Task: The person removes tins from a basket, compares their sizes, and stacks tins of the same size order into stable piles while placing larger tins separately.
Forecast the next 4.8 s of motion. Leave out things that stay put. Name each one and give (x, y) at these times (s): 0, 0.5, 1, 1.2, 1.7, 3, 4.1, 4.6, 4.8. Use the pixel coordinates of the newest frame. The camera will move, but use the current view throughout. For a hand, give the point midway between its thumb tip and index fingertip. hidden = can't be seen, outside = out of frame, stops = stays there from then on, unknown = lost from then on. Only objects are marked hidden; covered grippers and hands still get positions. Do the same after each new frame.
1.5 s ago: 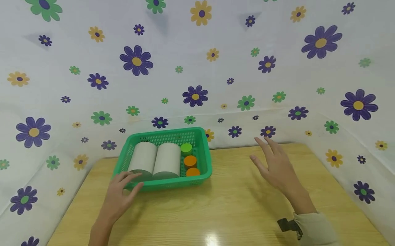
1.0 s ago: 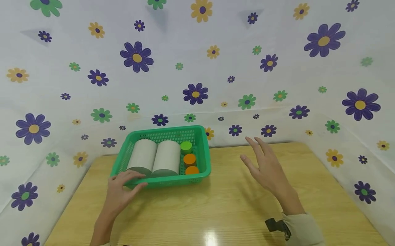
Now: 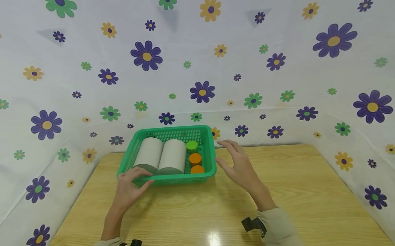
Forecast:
orange round tin: (197, 170) (197, 170) (197, 170) (197, 170) (195, 170) (191, 162) (193, 155) (199, 148) (205, 146)
right hand: (217, 150) (200, 158) (193, 165) (192, 166) (195, 167) (189, 161) (192, 153) (198, 147) (203, 146)

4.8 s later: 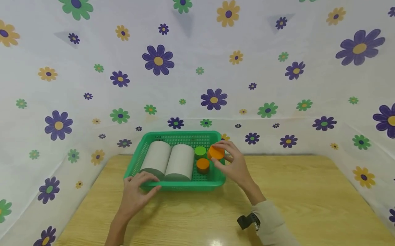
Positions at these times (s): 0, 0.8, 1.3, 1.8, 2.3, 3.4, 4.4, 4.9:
orange round tin: (216, 152) (243, 157) (250, 158) (253, 162) (252, 167) (250, 170) stops
right hand: (214, 153) (240, 157) (247, 158) (251, 160) (249, 164) (250, 162) (234, 159) (218, 159)

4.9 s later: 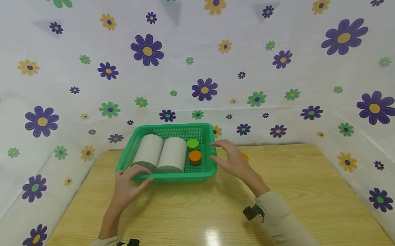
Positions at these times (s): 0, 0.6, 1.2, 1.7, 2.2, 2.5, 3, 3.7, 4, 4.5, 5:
orange round tin: (196, 157) (196, 157) (194, 157) (193, 158) (193, 158) (193, 158) (193, 156) (197, 153) (200, 151) (210, 148) (222, 147)
right hand: (210, 151) (196, 152) (192, 157) (190, 159) (192, 160) (192, 158) (192, 156) (193, 153) (197, 150) (205, 148) (218, 147)

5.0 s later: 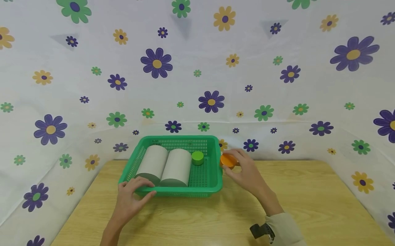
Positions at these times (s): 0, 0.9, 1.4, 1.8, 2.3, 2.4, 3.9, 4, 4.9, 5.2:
orange round tin: (228, 160) (247, 160) (251, 161) (251, 163) (250, 166) stops
right hand: (224, 159) (245, 159) (249, 161) (249, 162) (249, 164) (249, 164) (250, 163) (250, 161) (241, 159) (232, 159)

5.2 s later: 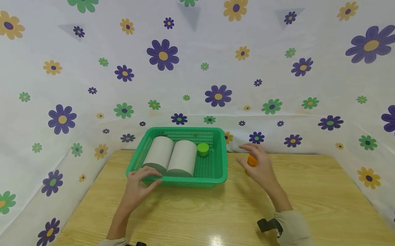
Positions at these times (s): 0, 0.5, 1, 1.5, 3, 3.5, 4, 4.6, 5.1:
green round tin: (203, 150) (203, 150) (203, 150) (203, 150) (201, 152) (202, 151) (205, 148) (211, 147) (214, 148)
right hand: (238, 152) (219, 148) (208, 147) (201, 147) (200, 149) (201, 149) (203, 148) (208, 148) (209, 149)

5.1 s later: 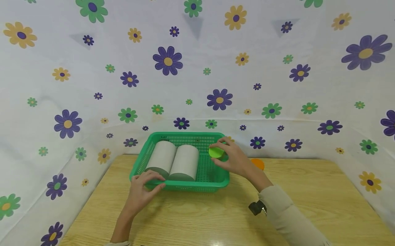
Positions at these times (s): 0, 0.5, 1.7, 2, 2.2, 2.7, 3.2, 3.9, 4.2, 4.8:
green round tin: (216, 152) (220, 154) (249, 152) (256, 152) (259, 152) (261, 154) (260, 156) (259, 159) stops
right hand: (212, 153) (216, 155) (247, 154) (254, 152) (258, 152) (260, 153) (259, 155) (256, 157) stops

